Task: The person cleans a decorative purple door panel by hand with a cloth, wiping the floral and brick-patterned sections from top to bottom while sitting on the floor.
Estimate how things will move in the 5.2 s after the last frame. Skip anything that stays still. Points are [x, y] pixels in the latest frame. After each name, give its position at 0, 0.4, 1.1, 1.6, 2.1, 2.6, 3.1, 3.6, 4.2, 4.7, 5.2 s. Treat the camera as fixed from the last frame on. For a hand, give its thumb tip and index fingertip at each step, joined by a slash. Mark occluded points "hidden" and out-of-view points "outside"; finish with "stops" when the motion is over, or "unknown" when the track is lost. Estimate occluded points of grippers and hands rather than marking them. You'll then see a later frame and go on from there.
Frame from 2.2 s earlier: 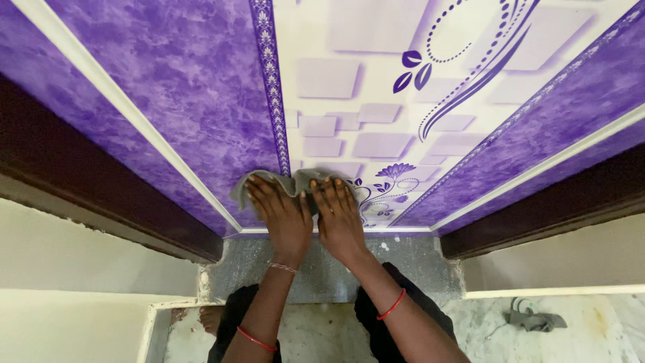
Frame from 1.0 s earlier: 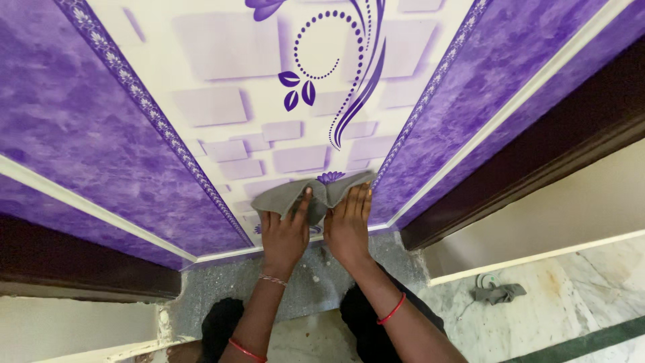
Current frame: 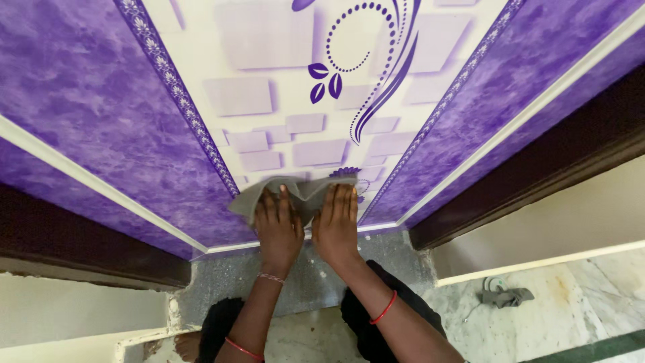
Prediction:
gray cleaning cloth: [296, 197] [317, 197] [280, 196] [297, 197] [329, 193] [250, 193] [264, 195] [337, 187] [350, 195] [288, 206] [254, 219]
left hand: [297, 214]/[282, 188] [307, 220]/[312, 191] [290, 213]/[263, 187] [302, 220]/[297, 193] [319, 223]/[329, 199] [255, 201]/[236, 180] [264, 203]/[242, 182] [323, 213]/[317, 190] [325, 219]/[328, 206] [273, 229]/[268, 209] [261, 242]/[243, 217]
right hand: [318, 213]/[334, 187] [323, 214]/[337, 193] [297, 220]/[301, 193] [311, 220]/[312, 195] [325, 210]/[340, 188] [286, 225]/[285, 203] [295, 219]/[299, 191] [343, 197]/[360, 175] [339, 204]/[341, 202] [277, 220]/[297, 199] [263, 239]/[249, 216]

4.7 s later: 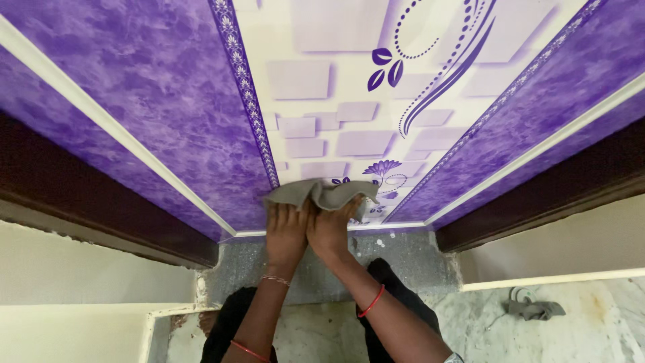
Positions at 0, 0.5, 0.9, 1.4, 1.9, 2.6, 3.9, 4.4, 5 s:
gray cleaning cloth: [321, 196] [286, 206] [306, 204] [360, 189] [471, 124] outside outside outside outside
left hand: [305, 217]/[301, 196] [291, 229]/[275, 203] [322, 236]/[309, 208] [353, 226]/[351, 195] [300, 293]/[300, 255] [211, 79]/outside [117, 13]/outside outside [182, 74]/[120, 15]
right hand: [310, 208]/[330, 189] [294, 226]/[282, 202] [323, 228]/[309, 202] [366, 225]/[384, 191] [446, 128]/[491, 69] outside unknown

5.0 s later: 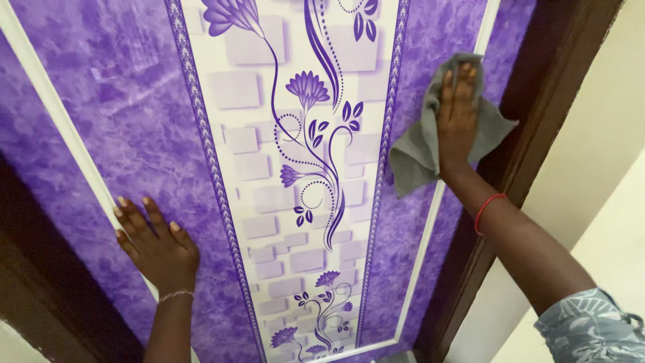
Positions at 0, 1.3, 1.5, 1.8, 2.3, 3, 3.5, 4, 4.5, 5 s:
gray cleaning cloth: [450, 126] [110, 157] [206, 138] [319, 102] [468, 82] [473, 137] [403, 126] [267, 67] [74, 145] [248, 152]
left hand: [170, 220]/[144, 195] [156, 220]/[132, 206] [152, 221]/[134, 198] [146, 223]/[128, 195] [147, 223]/[126, 196] [145, 228]/[123, 200] [147, 233]/[121, 204] [147, 229]/[121, 198] [146, 231]/[118, 213] [150, 237]/[120, 211]
right hand: [441, 97]/[454, 66] [94, 179]/[28, 144] [194, 158]/[145, 128] [305, 101]/[282, 63] [452, 50]/[491, 11] [464, 119]/[489, 81] [358, 117]/[416, 73] [238, 59]/outside [52, 152]/[8, 87] [232, 171]/[195, 142]

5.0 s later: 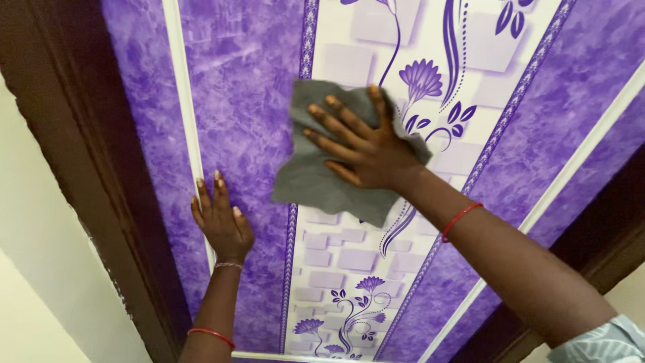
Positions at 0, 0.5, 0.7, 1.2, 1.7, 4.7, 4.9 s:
gray cleaning cloth: [345, 151] [567, 94] [582, 119] [506, 226] [436, 207] [480, 197] [479, 203]
left hand: [237, 207]/[221, 179] [235, 205]/[225, 178] [233, 206]/[223, 179] [233, 212]/[224, 184] [235, 213]/[229, 185] [266, 287]/[254, 268] [303, 232]/[290, 207]
right hand: [325, 165]/[304, 133] [547, 83]/[590, 27] [564, 110]/[606, 68] [486, 217]/[506, 187] [418, 193]/[446, 169] [526, 203]/[490, 162] [495, 204]/[450, 177]

